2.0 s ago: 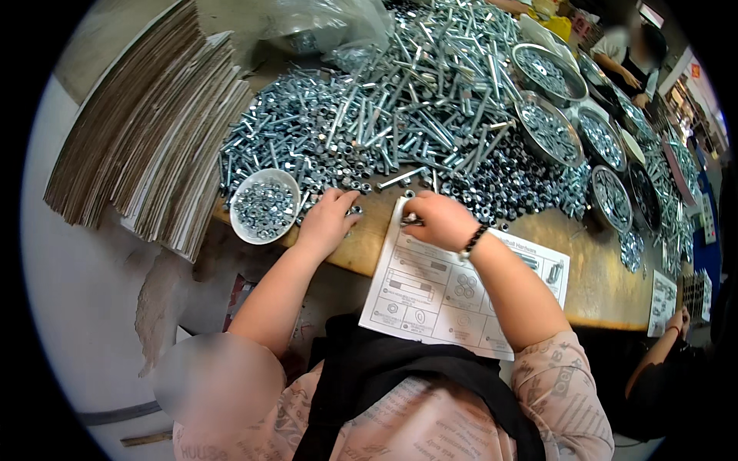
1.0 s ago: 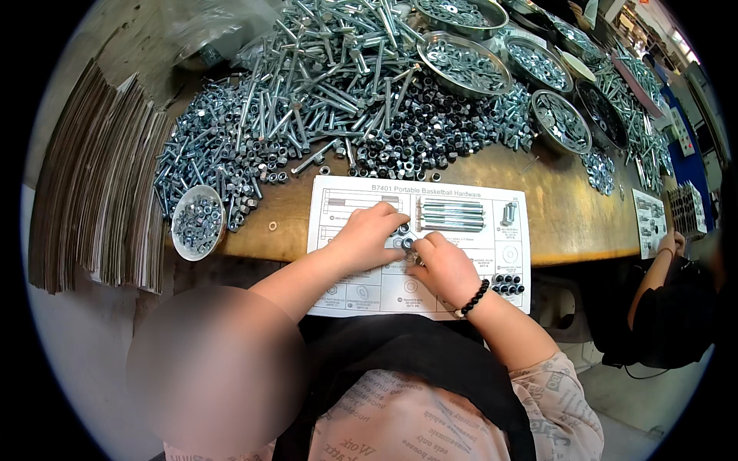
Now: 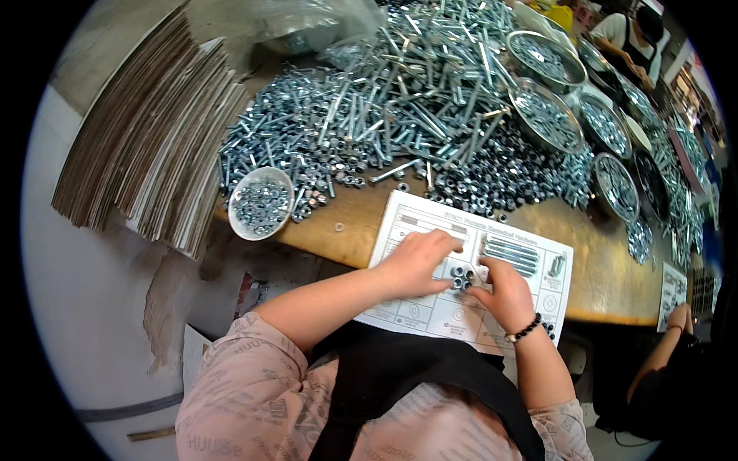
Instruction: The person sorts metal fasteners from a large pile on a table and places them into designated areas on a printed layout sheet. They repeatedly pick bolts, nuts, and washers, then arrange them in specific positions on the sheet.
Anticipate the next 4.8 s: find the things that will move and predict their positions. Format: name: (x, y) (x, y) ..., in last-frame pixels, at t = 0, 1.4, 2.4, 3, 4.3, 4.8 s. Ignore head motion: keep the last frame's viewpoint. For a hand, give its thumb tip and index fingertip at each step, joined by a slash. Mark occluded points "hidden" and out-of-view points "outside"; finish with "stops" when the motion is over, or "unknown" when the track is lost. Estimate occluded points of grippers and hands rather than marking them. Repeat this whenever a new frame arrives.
pair of medium silver bolts: hidden (376, 190) (407, 281) (409, 281) (404, 280) (399, 279)
left hand: (444, 275)/(453, 246) (369, 193)/(373, 178) (387, 287)/(393, 269) (284, 212)/(287, 203) (386, 284)/(396, 268) (368, 248)/(375, 229)
right hand: (469, 292)/(481, 264) (432, 257)/(438, 231) (432, 296)/(435, 284) (458, 291)/(464, 271) (431, 295)/(435, 288) (571, 326)/(577, 316)

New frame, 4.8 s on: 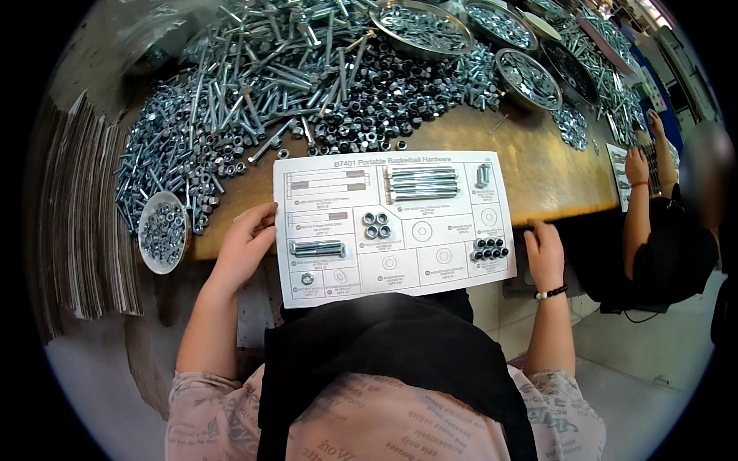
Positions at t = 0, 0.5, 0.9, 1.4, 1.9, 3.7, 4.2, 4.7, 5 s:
large flat washer: hidden hidden hidden hidden (509, 143) (494, 214) stops
small stack of washers: hidden hidden hidden hidden hidden hidden (480, 177) (464, 200) (452, 214)
left hand: (273, 231)/(274, 208) (264, 222)/(271, 203) (264, 221)/(268, 201) (265, 222)/(270, 204) (367, 93)/(369, 60) (417, 25)/(418, 14) (474, 181)/(486, 165) (450, 213)/(491, 192) (437, 223)/(469, 202)
right hand: (524, 234)/(527, 222) (516, 249)/(513, 242) (545, 140)/(545, 130) (529, 104)/(530, 96) (505, 147)/(508, 141) (514, 196)/(517, 179) (501, 176)/(475, 158) (460, 210)/(451, 180) (446, 225)/(436, 182)

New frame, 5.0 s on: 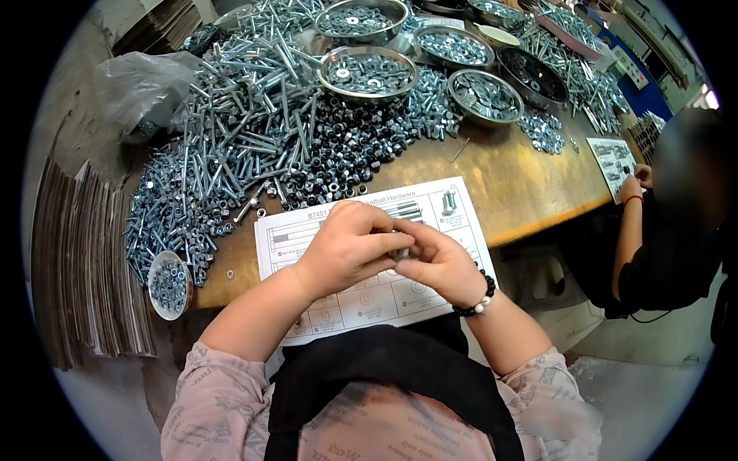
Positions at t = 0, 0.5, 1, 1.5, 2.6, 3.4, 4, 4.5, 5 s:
printed hardware layout sheet: (372, 260) (372, 260) (372, 260) (372, 260) (372, 260) (372, 264) (423, 254) (434, 248) (502, 231)
printed hardware layout sheet: hidden hidden hidden hidden hidden hidden hidden (415, 256) (443, 246)
group of silver hex nuts: (350, 266) (350, 266) (350, 266) (350, 266) (350, 266) (351, 266) (411, 253) (423, 251) (501, 228)
pair of medium silver bolts: (304, 292) (304, 292) (304, 292) (304, 292) (304, 292) (303, 293) (362, 283) (375, 283) (465, 257)
small silver nut: (295, 318) (295, 318) (295, 318) (295, 318) (295, 318) (296, 319) (356, 311) (371, 312) (463, 285)
large flat washer: (460, 239) (460, 239) (460, 239) (460, 239) (460, 239) (461, 239) (507, 226) (518, 218) (566, 204)
small stack of washers: (400, 250) (329, 228) (334, 233) (378, 238) (418, 285) (421, 285) (475, 270) (487, 264) (550, 239)
left hand: (390, 260)/(410, 237) (327, 243)/(327, 214) (339, 251)/(326, 209) (371, 250)/(377, 226) (320, 263)/(321, 241) (247, 269)/(253, 253) (300, 263)/(305, 247) (325, 278)/(322, 246) (423, 255)/(420, 222)
right hand: (396, 260)/(386, 222) (371, 85)/(375, 80) (367, 79)/(372, 76) (386, 233)/(372, 230) (506, 261)/(508, 243) (502, 271)/(496, 259) (542, 257)/(541, 247) (550, 249)/(551, 240) (572, 250)/(563, 239)

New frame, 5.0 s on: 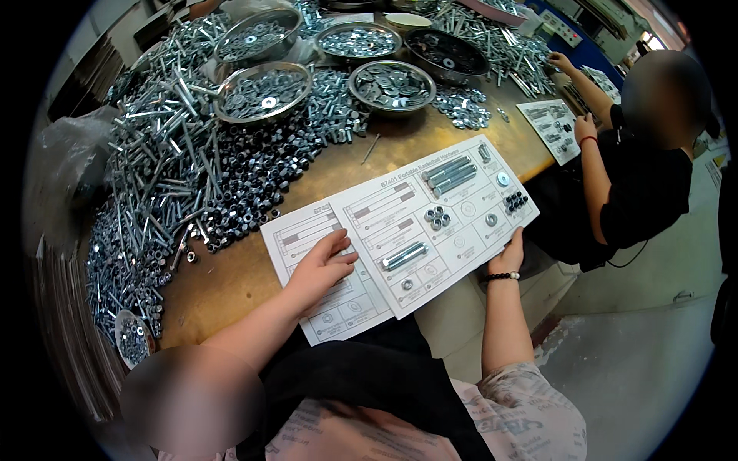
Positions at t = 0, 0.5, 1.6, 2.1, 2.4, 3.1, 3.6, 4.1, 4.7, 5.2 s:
printed hardware layout sheet: (438, 221) (466, 209) (489, 187) (481, 191) stops
printed hardware layout sheet: (375, 251) (367, 244) (313, 278) (308, 277) (309, 269) (291, 281) (291, 281) (291, 281) hidden hidden
stack of printed layout sheets: hidden hidden hidden hidden hidden hidden hidden (58, 208) (289, 286) (290, 278)
group of silver hex nuts: (437, 218) (471, 204) (487, 185) stops
pair of medium silver bolts: (404, 256) (449, 242) (470, 209) (466, 217) stops
small silver nut: (407, 285) (456, 267) (476, 232) (467, 242) stops
large flat washer: (503, 179) (517, 164) (528, 164) (522, 174) hidden hidden hidden hidden hidden hidden
small stack of washers: (491, 219) (515, 200) (524, 195) stops
left hand: (348, 268)/(342, 234) (390, 313)/(413, 276) (301, 357)/(328, 347) (278, 347)/(281, 313) (142, 320)/(119, 294) unknown
right hand: (519, 225)/(507, 215) (527, 210)/(517, 201) (503, 241)/(486, 245) (425, 267)/(413, 261) (430, 270)/(429, 253) (337, 257)/(322, 242) (347, 261)/(333, 245) (372, 219)/(361, 202) (384, 205)/(377, 193) (378, 197)/(377, 182)

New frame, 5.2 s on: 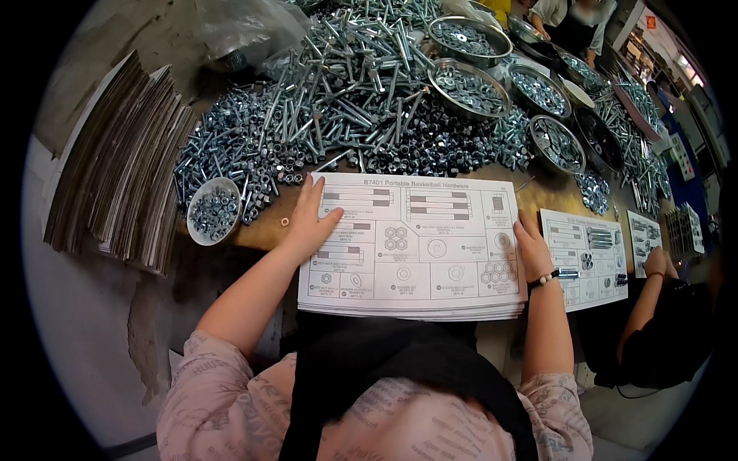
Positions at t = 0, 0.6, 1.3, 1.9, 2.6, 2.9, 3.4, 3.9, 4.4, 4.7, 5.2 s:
bunch of long silver bolts: hidden hidden (388, 123) (387, 107) (362, 95) (376, 127) (446, 194) (448, 210) (440, 209) (441, 201) (432, 198)
left hand: (337, 216)/(321, 181) (357, 143)/(359, 116) (375, 126)/(383, 119) (379, 118)/(383, 115) (370, 103)/(367, 93) (388, 131)/(387, 127) (439, 210)/(438, 205) (438, 225)/(449, 188) (414, 225)/(419, 200) (416, 216)/(419, 194) (413, 215)/(420, 182)
right hand: (518, 222)/(516, 211) (425, 195)/(422, 187) (421, 199)/(418, 193) (419, 196)/(417, 190) (421, 198)/(420, 185) (423, 181)/(441, 140) (451, 204)/(455, 175) (492, 189)/(497, 186) (474, 191)/(478, 181) (460, 190)/(461, 178) (449, 190)/(451, 181)

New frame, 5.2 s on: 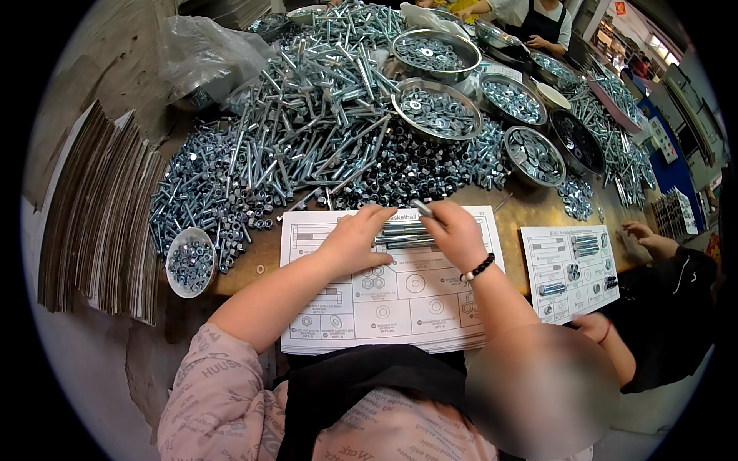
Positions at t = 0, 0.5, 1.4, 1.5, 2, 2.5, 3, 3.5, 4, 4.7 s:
handful of black cap nuts: hidden hidden hidden hidden hidden (444, 189) (489, 203) (468, 202) (454, 194) (437, 184)
handful of black cap nuts: hidden hidden hidden hidden hidden hidden (434, 186) (423, 177) (395, 177) (425, 174)
left hand: (387, 252)/(392, 217) (393, 255)/(398, 220) (411, 255)/(412, 225) (410, 255)/(412, 225) (411, 257)/(407, 221) (407, 218)/(413, 199) (424, 200)/(424, 198) (419, 186)/(423, 176) (401, 186)/(404, 175) (416, 180)/(419, 176)
right hand: (421, 224)/(423, 214) (430, 250)/(430, 242) (497, 204)/(495, 193) (493, 212)/(490, 204) (479, 205)/(482, 195) (440, 196)/(445, 186) (479, 211)/(485, 202) (458, 209)/(463, 199) (445, 198)/(450, 192) (432, 193)/(438, 187)

